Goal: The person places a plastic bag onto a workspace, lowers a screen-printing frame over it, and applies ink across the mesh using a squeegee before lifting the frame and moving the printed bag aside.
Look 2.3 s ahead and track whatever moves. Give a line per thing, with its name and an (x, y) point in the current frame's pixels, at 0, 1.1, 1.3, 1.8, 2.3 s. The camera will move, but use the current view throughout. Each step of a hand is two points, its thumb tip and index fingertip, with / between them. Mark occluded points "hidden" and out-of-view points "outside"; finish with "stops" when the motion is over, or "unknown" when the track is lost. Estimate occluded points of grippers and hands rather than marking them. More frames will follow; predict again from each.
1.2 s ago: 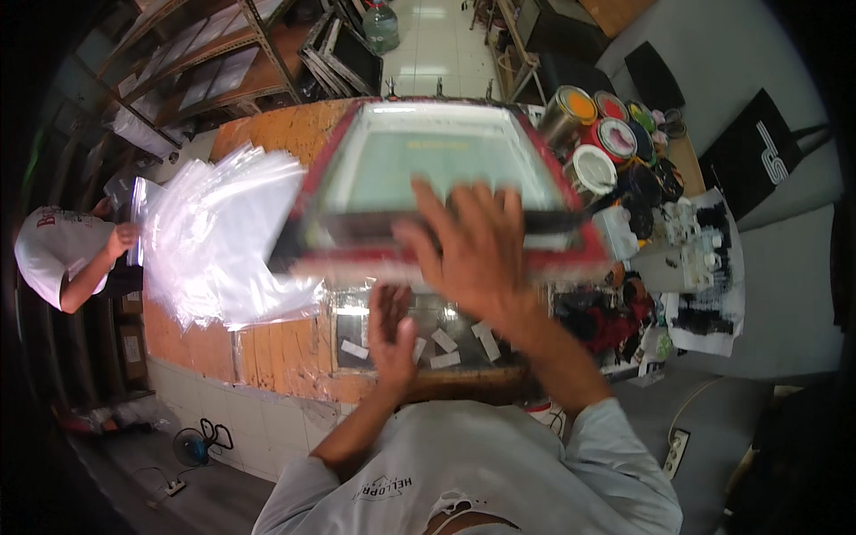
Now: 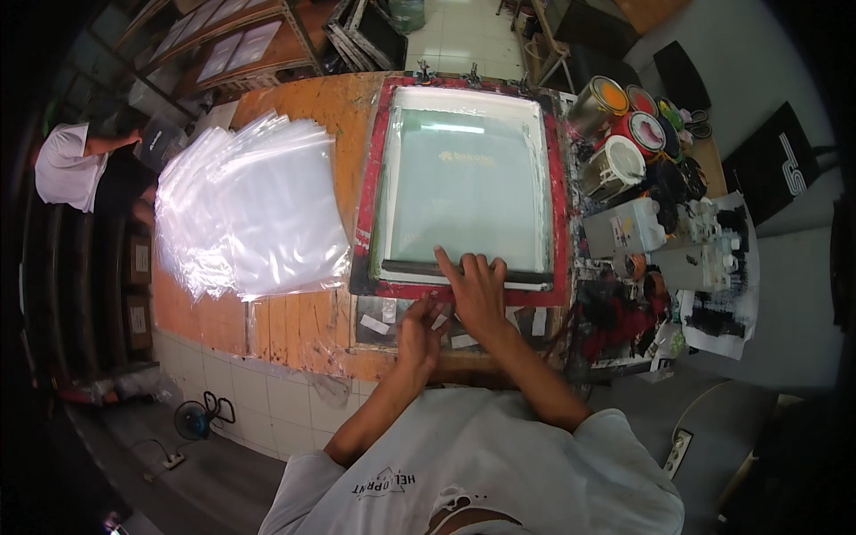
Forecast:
red screen-printing frame: (463, 190) (463, 185) (467, 178) (466, 122) (437, 33)
dark squeegee: (465, 273) (469, 179) (474, 246) (491, 65) hidden
left hand: (422, 297)/(429, 290) (417, 304)/(421, 308) (416, 299)/(420, 299) (400, 150)/(397, 138) (419, 117)/(417, 113)
right hand: (458, 280)/(441, 245) (465, 185)/(446, 149) (468, 253)/(442, 214) (445, 60)/(477, 41) outside

